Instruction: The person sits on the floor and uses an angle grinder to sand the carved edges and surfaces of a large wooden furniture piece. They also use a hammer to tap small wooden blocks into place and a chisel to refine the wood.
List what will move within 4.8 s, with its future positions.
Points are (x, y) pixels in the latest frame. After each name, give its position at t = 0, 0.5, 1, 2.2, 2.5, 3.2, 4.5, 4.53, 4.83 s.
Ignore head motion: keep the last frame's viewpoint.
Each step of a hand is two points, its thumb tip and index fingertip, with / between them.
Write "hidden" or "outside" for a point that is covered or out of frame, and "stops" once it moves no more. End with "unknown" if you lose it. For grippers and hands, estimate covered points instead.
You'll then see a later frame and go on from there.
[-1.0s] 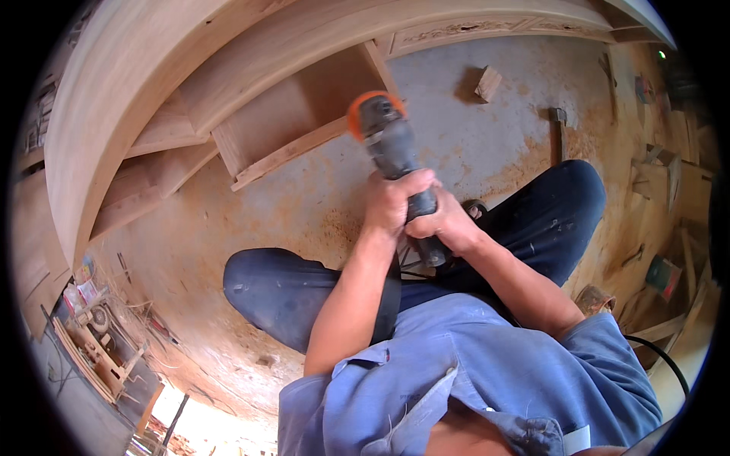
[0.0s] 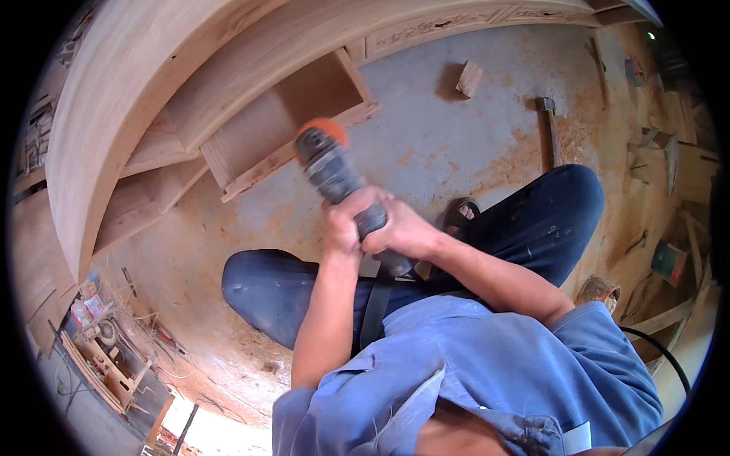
gray angle grinder with orange sanding disc: (346, 192) (347, 184) (298, 208) (345, 190) (390, 174) (354, 189) (270, 224) (269, 225) (301, 211)
left hand: (373, 193)/(375, 182) (364, 186)/(369, 184) (309, 204)/(317, 202) (373, 190)/(376, 187) (404, 184)/(405, 180) (378, 190)/(380, 183) (283, 216)/(292, 213) (281, 218)/(290, 215) (315, 209)/(321, 207)
right hand: (374, 243)/(366, 213) (364, 240)/(359, 211) (319, 255)/(312, 228) (367, 242)/(363, 210) (393, 236)/(390, 217) (373, 242)/(369, 220) (297, 264)/(293, 238) (296, 265)/(292, 239) (325, 258)/(324, 232)

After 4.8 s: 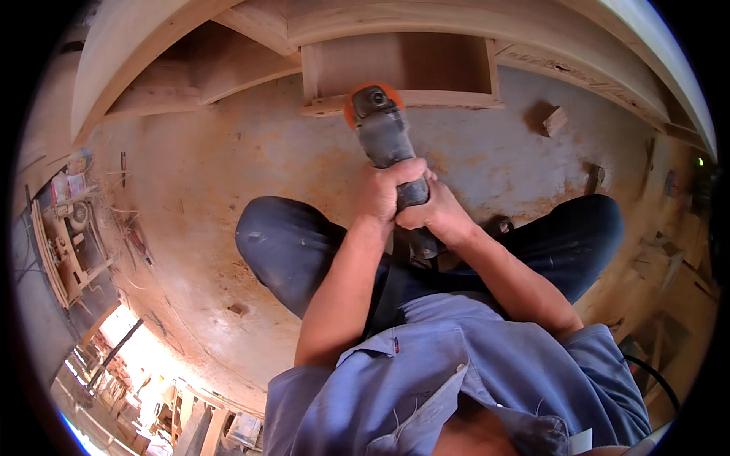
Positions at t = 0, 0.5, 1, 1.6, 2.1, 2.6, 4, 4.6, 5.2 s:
gray angle grinder with orange sanding disc: (395, 160) (462, 163) (467, 166) (503, 165) (398, 157) (357, 154) (473, 157) (500, 161) (395, 156)
left hand: (415, 165)/(417, 165) (483, 175)/(480, 176) (491, 180)/(488, 176) (515, 177)/(509, 177) (419, 160)/(424, 162) (383, 153)/(389, 153) (488, 169)/(483, 168) (519, 174)/(512, 172) (415, 157)/(416, 156)
right hand: (400, 217)/(402, 191) (455, 219)/(450, 199) (461, 221)/(459, 203) (484, 215)/(476, 203) (405, 212)/(404, 198) (375, 210)/(372, 185) (462, 212)/(458, 196) (485, 213)/(476, 198) (399, 211)/(396, 183)

